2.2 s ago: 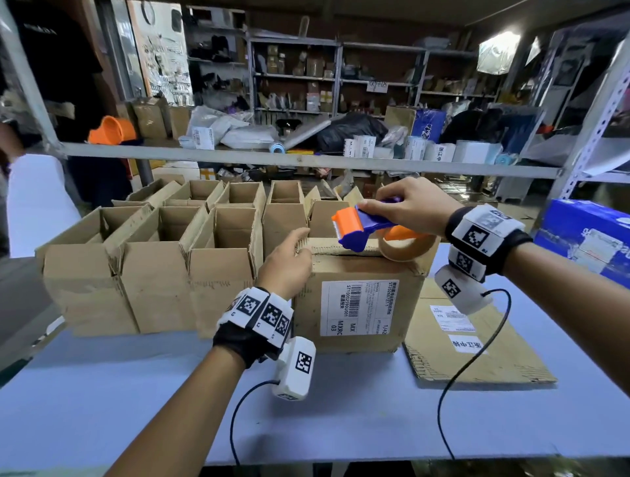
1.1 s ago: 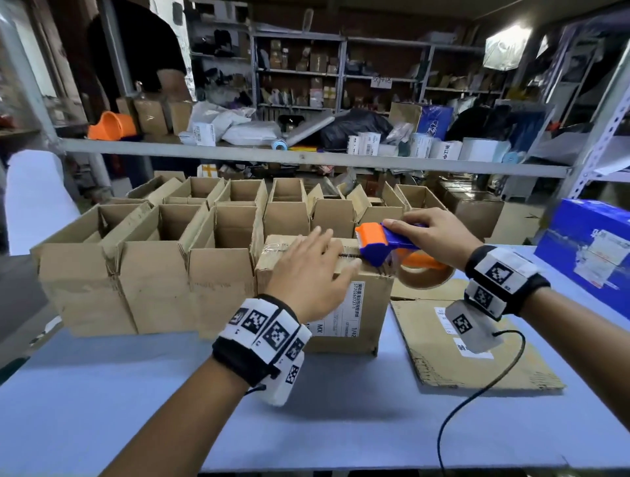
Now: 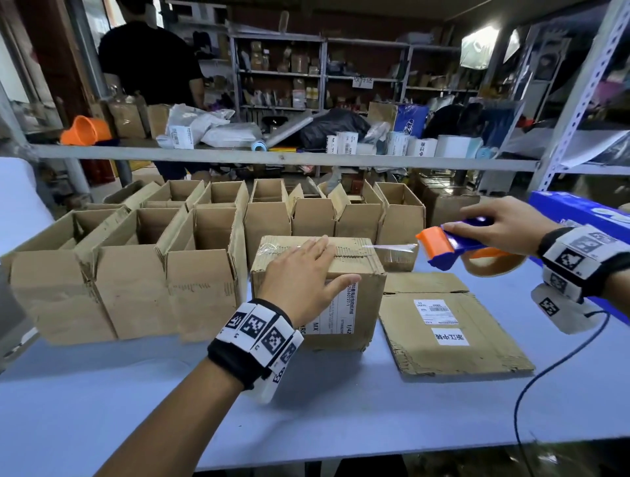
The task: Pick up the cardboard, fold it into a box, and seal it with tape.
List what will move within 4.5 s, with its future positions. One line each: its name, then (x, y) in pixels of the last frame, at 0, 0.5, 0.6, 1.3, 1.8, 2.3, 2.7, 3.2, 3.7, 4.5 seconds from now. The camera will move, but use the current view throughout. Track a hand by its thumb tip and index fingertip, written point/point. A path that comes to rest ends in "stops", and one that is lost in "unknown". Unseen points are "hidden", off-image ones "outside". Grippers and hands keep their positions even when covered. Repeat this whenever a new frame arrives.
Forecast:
cardboard box with one shipping label: (323, 293) (324, 294) (324, 295) (322, 293) (323, 294) (317, 291) (317, 294) (319, 300) (322, 300) (273, 288)
blue and orange tape dispenser: (465, 248) (429, 266) (426, 266) (403, 276) (426, 301) stops
left hand: (357, 275)/(334, 241) (357, 275)/(335, 241) (358, 275)/(335, 241) (356, 274)/(335, 240) (352, 268)/(333, 246) (285, 251)/(279, 222) (276, 256)/(281, 248) (278, 277)/(285, 281) (276, 335)/(286, 279) (259, 305)/(264, 256)
right hand: (448, 225)/(459, 236) (403, 248)/(431, 248) (399, 250)/(429, 251) (388, 260)/(413, 261) (407, 258)/(406, 244) (356, 250)/(357, 227) (363, 254)/(351, 247) (372, 272)/(363, 286) (361, 341)/(396, 276) (304, 322)/(301, 285)

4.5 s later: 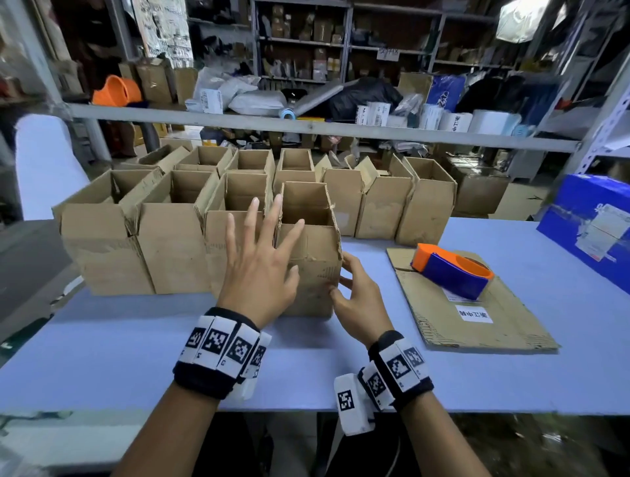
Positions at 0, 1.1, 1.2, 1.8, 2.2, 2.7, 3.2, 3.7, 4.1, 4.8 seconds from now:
cardboard box with one shipping label: (307, 252) (306, 237) stops
foldable cardboard box with two white labels: (469, 304) (469, 304) (469, 304) (463, 284) (453, 253) (418, 234) (360, 282) (385, 291) (393, 298) (393, 316)
blue and orange tape dispenser: (453, 270) (449, 265) (455, 266) (504, 261) (514, 263) (550, 302) stops
left hand: (294, 267)/(300, 220) (416, 281)/(406, 272) (417, 278)/(408, 281) (422, 280)/(414, 284) (415, 257)/(415, 242) (354, 214)/(383, 190) (316, 231)/(299, 195) (361, 232)/(340, 197) (364, 233)/(343, 212) (365, 257)/(354, 206)
right hand: (334, 287)/(332, 252) (441, 282)/(457, 253) (450, 287)/(463, 260) (478, 265)/(494, 273) (486, 272)/(513, 268) (534, 216)/(515, 223) (459, 208)/(446, 194) (464, 210)/(433, 206) (430, 238)/(421, 231) (447, 268)/(432, 248)

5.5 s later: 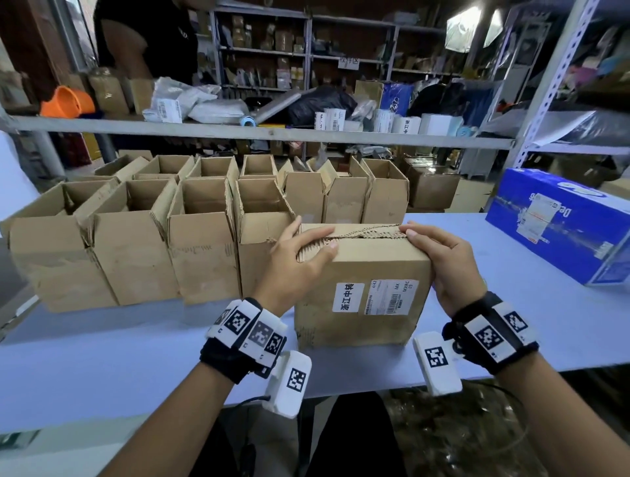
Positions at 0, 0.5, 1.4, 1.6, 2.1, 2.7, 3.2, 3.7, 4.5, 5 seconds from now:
blue and orange tape dispenser: (458, 268) (458, 268) (442, 272) (437, 230) (377, 187) (365, 203) (362, 198) (355, 190) (370, 170) (360, 191)
left hand: (337, 246)/(338, 229) (337, 247)/(338, 231) (336, 244)/(336, 230) (336, 245)/(337, 231) (328, 237)/(339, 231) (310, 190)/(341, 216) (313, 196)/(326, 219) (309, 191)/(312, 204) (303, 200)/(275, 209) (314, 242)/(274, 230)
right hand: (409, 235)/(401, 229) (403, 240)/(396, 229) (438, 266)/(442, 257) (448, 227)/(445, 218) (374, 143)/(366, 168) (359, 164)/(353, 187) (357, 161)/(352, 187) (349, 153)/(361, 187) (371, 129)/(363, 155) (364, 154)/(361, 178)

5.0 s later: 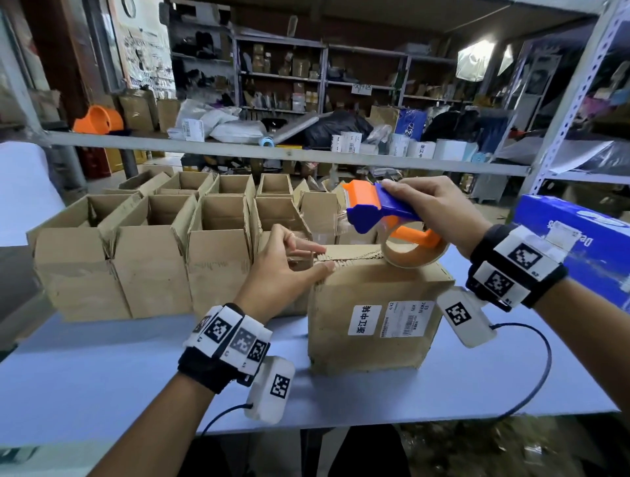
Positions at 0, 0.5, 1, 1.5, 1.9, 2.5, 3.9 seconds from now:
blue and orange tape dispenser: (393, 217) (390, 220) (375, 229) (372, 232) (372, 231) (380, 231) (400, 237)
left hand: (333, 264)/(294, 250) (336, 265)/(294, 253) (284, 262)/(291, 283) (309, 275)/(308, 295) (312, 242)/(316, 244) (336, 250)/(334, 243) (339, 244)/(353, 239)
right hand: (388, 179)/(382, 202) (383, 183)/(376, 200) (361, 197)/(373, 224) (356, 199)/(364, 222) (352, 198)/(359, 220) (355, 204)/(378, 223) (375, 207)/(395, 224)

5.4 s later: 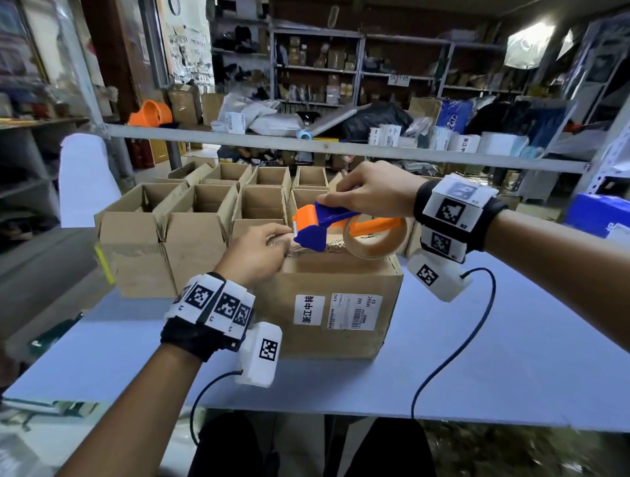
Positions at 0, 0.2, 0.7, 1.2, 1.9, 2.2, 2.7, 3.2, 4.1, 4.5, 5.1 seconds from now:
foldable cardboard box with two white labels: (328, 300) (333, 300) (337, 300) (345, 304) (370, 314) (370, 314) (371, 314) (372, 314) (369, 315) (371, 316) (446, 287)
blue and orange tape dispenser: (346, 225) (359, 225) (373, 225) (515, 241) (504, 292) (498, 300) (470, 272) (488, 302) stops
left hand: (287, 237)/(298, 230) (294, 238)/(302, 227) (293, 238)/(302, 228) (303, 259)/(305, 254) (336, 264)/(347, 259) (336, 265)/(348, 259) (335, 264)/(345, 260) (343, 269)/(346, 261) (333, 274)/(328, 252) (337, 273)/(334, 276) (349, 246)/(353, 249)
right hand: (317, 194)/(348, 212) (328, 197)/(354, 214) (337, 199)/(365, 214) (484, 220)/(493, 233) (466, 275)/(485, 278) (455, 281)/(479, 285) (443, 259)/(461, 262) (437, 249)/(431, 240) (418, 277)/(419, 254) (423, 276)/(400, 282) (552, 262)/(519, 238)

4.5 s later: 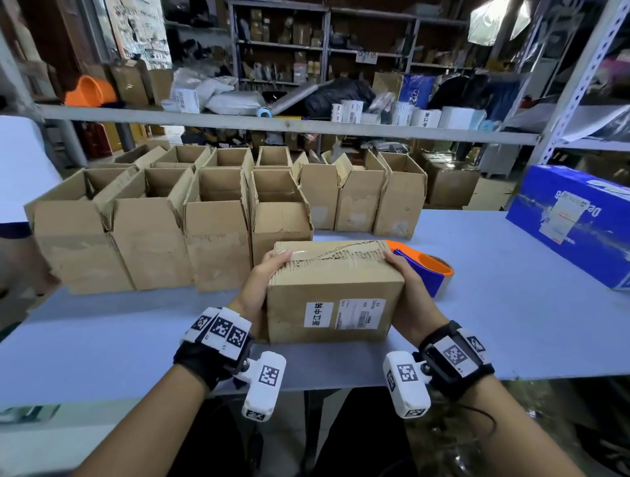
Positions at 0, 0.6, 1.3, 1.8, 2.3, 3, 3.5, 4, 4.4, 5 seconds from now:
foldable cardboard box with two white labels: (334, 292) (397, 257) (373, 304) (376, 297) (376, 301) (364, 289) (380, 293) (372, 275) (352, 247) (341, 233)
left hand: (296, 252)/(296, 256) (301, 222)/(307, 226) (337, 293)/(374, 258) (344, 298)/(373, 266) (338, 304)/(372, 265) (316, 263)/(333, 240) (344, 323)/(349, 265) (368, 282)/(338, 245) (353, 261)/(328, 224) (331, 243)/(325, 206)
right hand: (382, 250)/(361, 257) (493, 225)/(466, 205) (391, 330)/(390, 256) (403, 257)/(381, 282) (392, 303)/(384, 304) (423, 260)/(426, 270) (394, 254)/(363, 267) (404, 286)/(409, 260) (376, 264)/(382, 228) (363, 241)/(370, 210)

